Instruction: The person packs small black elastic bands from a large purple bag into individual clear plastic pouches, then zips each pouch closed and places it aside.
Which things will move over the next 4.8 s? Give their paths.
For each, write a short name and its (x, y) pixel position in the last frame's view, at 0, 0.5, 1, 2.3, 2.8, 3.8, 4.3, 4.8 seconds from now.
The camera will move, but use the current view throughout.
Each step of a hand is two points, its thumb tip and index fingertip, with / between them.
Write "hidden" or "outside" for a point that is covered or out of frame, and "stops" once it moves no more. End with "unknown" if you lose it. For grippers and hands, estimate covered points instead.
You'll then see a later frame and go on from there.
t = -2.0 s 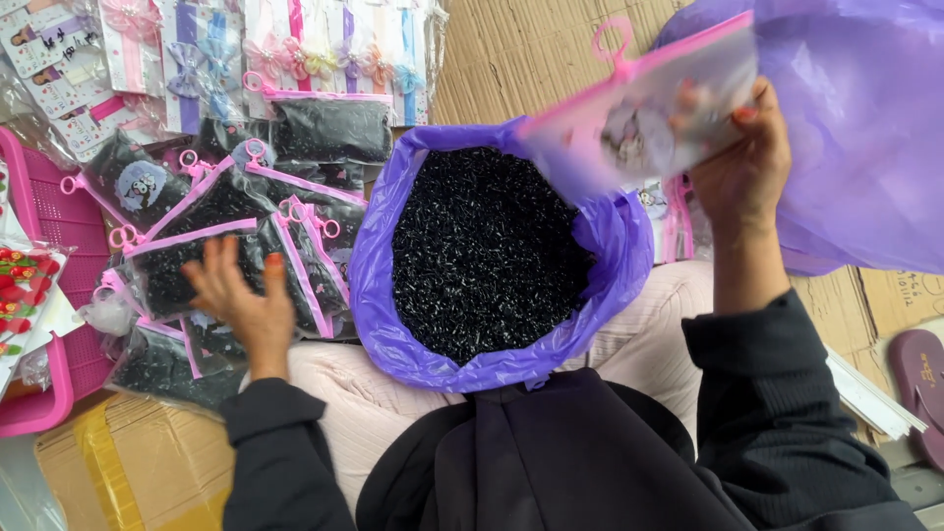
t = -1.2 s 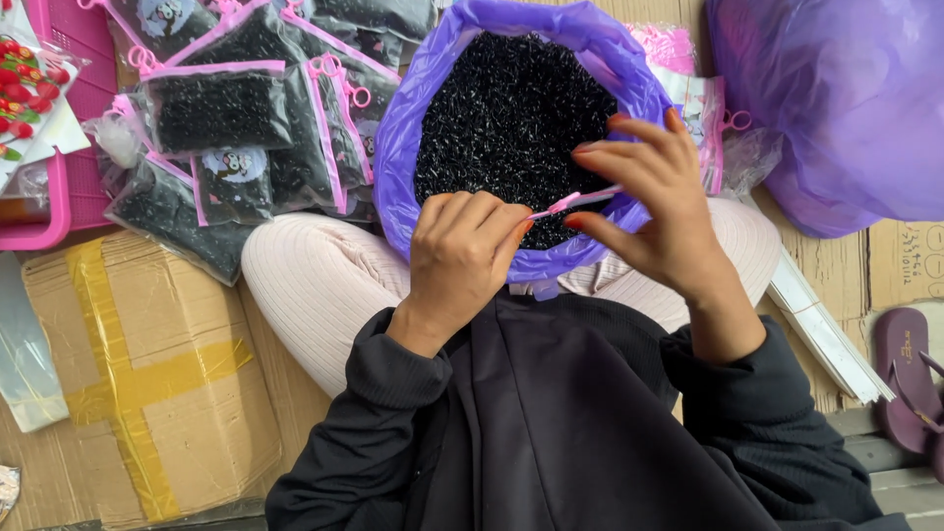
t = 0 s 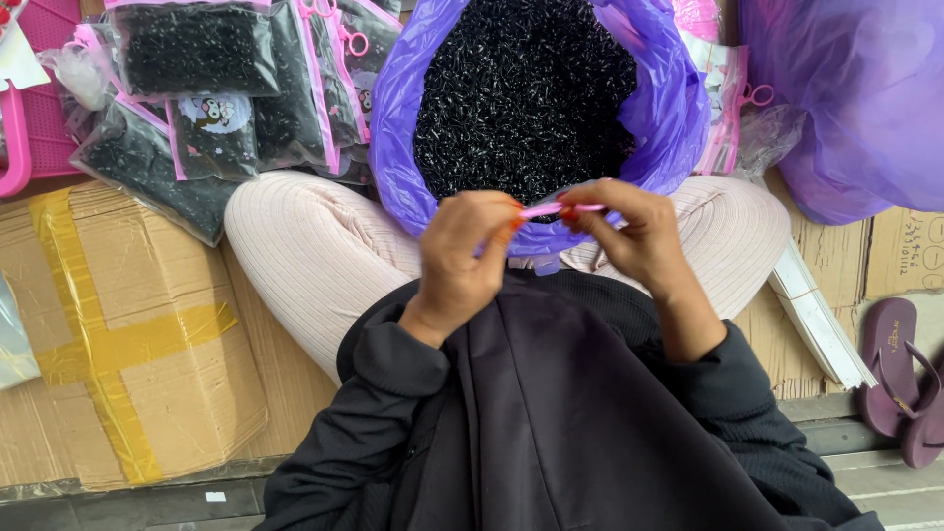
clear cartoon pouch with pink zipper: (543, 209) (538, 194) (531, 187) (414, 150) stops
left hand: (521, 219)/(525, 216) (497, 226)/(499, 219) (507, 205)/(493, 210) (378, 178)/(385, 151) (381, 178)/(390, 152) stops
right hand: (562, 214)/(556, 201) (588, 179)/(580, 171) (545, 192)/(555, 181) (529, 192)/(503, 179) (519, 137)/(533, 77) (546, 138)/(539, 125) (563, 152)/(546, 124) (595, 129)/(561, 129)

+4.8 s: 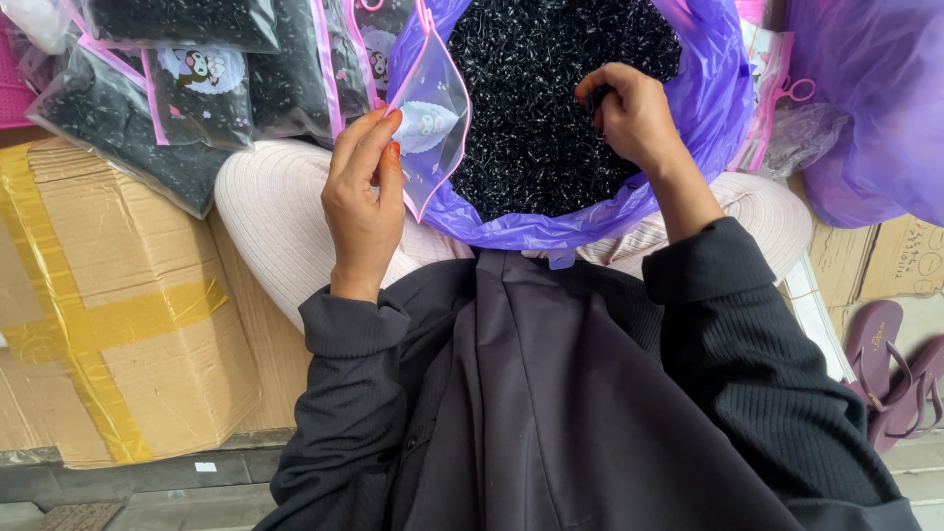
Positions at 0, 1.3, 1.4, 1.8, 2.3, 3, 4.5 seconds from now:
right hand: (618, 100)/(580, 97) (588, 104)/(570, 96) (588, 89)/(572, 79) (514, 177)/(491, 131) (552, 118)/(565, 65) (538, 124)/(576, 40) (573, 125)/(561, 110)

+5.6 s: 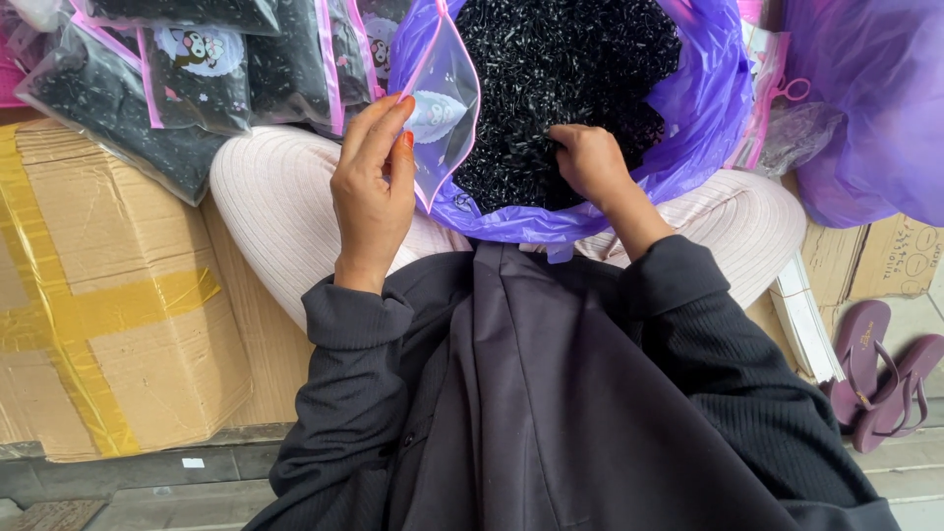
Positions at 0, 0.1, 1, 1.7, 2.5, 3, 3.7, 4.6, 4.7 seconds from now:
clear cartoon pouch with pink zipper: (440, 111) (439, 111) (433, 111) (432, 103) (490, 91) (557, 73) (563, 94) (555, 103) (551, 99)
handful of small black elastic bands: hidden hidden (597, 75) (569, 97) (544, 117) (585, 87) (572, 110) (558, 106) (552, 104)
left hand: (400, 136)/(412, 104) (400, 135)/(412, 102) (396, 135)/(406, 101) (401, 136)/(407, 99) (451, 133)/(468, 84) (526, 106)/(545, 56) (534, 130)/(554, 72) (524, 94)/(538, 80) (519, 90)/(528, 84)
right hand: (566, 152)/(558, 146) (563, 129)/(544, 104) (612, 109)/(575, 62) (571, 113)/(589, 56) (551, 127)/(542, 91) (585, 87)/(578, 66) (579, 95)/(570, 73) (581, 118)/(580, 70) (616, 104)/(607, 78)

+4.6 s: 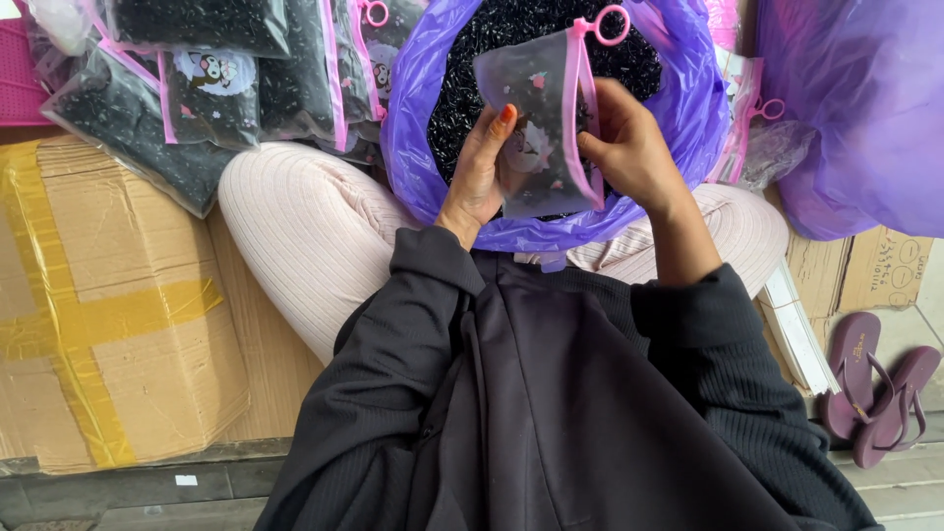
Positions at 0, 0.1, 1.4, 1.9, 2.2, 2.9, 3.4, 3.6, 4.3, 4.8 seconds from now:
clear cartoon pouch with pink zipper: (540, 122) (536, 119) (545, 120) (545, 130) (553, 144) (538, 120) (565, 131) (562, 157) (578, 183) (560, 169)
handful of small black elastic bands: (543, 125) (538, 123) (546, 129) (542, 137) (549, 151) (535, 126) (562, 136) (559, 163) (573, 190) (557, 175)
left hand: (511, 114)/(524, 101) (506, 110)/(515, 106) (516, 107)/(534, 103) (524, 106)/(539, 105) (540, 131)/(554, 121) (530, 115)/(544, 101) (484, 74)/(479, 46) (560, 135)/(557, 90) (552, 162)/(553, 121) (528, 145)/(525, 112)
right hand: (564, 136)/(561, 92) (595, 123)/(585, 99) (572, 157)/(568, 157) (552, 218)/(539, 195) (577, 148)/(544, 115) (570, 154)/(579, 111) (614, 154)/(612, 133) (609, 165)/(610, 134) (587, 168)/(582, 160) (621, 121)/(593, 115)

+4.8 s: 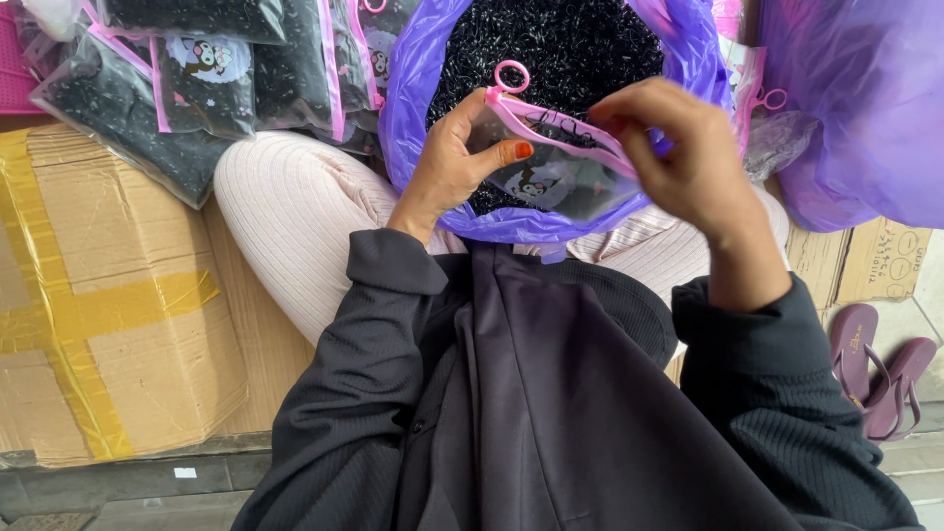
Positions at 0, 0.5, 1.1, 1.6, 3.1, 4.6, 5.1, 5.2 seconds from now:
clear cartoon pouch with pink zipper: (561, 170) (564, 150) (563, 165) (521, 141) (547, 102) (535, 117) (522, 151) (530, 178)
handful of small black elastic bands: (558, 176) (562, 157) (563, 171) (520, 147) (541, 106) (530, 123) (518, 154) (527, 181)
left hand: (529, 145)/(526, 111) (535, 143)/(527, 99) (529, 128)/(544, 130) (436, 91)/(444, 120) (468, 111)/(457, 58) (506, 142)/(493, 120) (499, 133)/(499, 131) (521, 142)/(521, 139)
right hand: (622, 121)/(594, 115) (589, 133)/(587, 113) (526, 110)/(524, 104) (622, 128)/(620, 123) (568, 172)/(557, 162) (561, 154)/(576, 122) (604, 197)/(560, 153) (549, 186)/(549, 158)

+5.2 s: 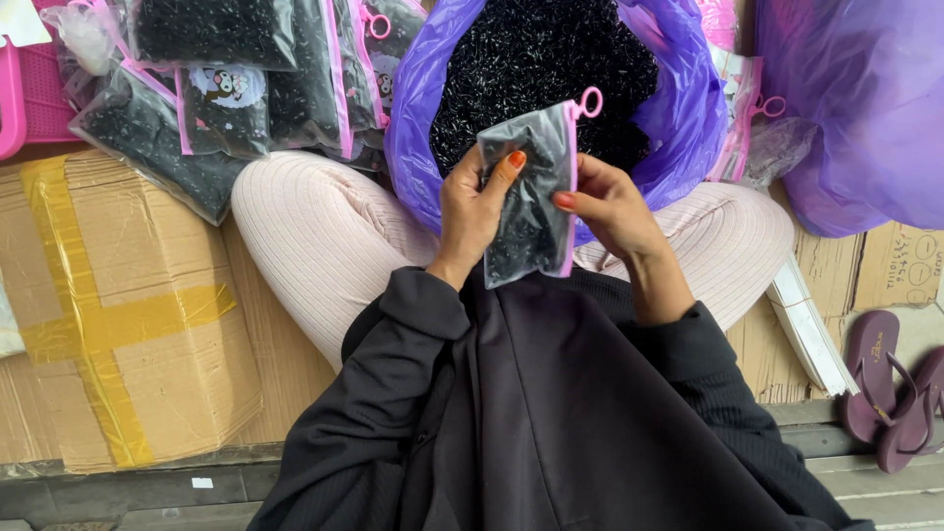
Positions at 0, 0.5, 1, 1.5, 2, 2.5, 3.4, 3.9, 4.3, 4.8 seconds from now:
clear cartoon pouch with pink zipper: (528, 193) (531, 197) (538, 194) (551, 184) (542, 156) (535, 148) (534, 180) (541, 153) (536, 159) (503, 167)
handful of small black elastic bands: (525, 196) (528, 200) (535, 197) (548, 187) (538, 159) (530, 150) (533, 182) (522, 179) (514, 176) (504, 173)
left hand: (518, 159)/(518, 156) (522, 148)/(525, 149) (526, 140)/(531, 134) (566, 206)/(549, 166) (522, 156)/(518, 163) (521, 160)/(505, 158) (551, 209)/(532, 129) (484, 161)/(516, 102) (444, 150)/(523, 107) (403, 132)/(534, 128)
right hand: (547, 200)/(546, 173) (535, 182)/(548, 160) (541, 164)/(549, 146) (584, 132)/(582, 134) (563, 139)/(559, 144) (528, 212)/(532, 189) (558, 160)/(551, 134) (551, 181)/(564, 104) (544, 187)/(553, 106) (565, 128)/(558, 128)

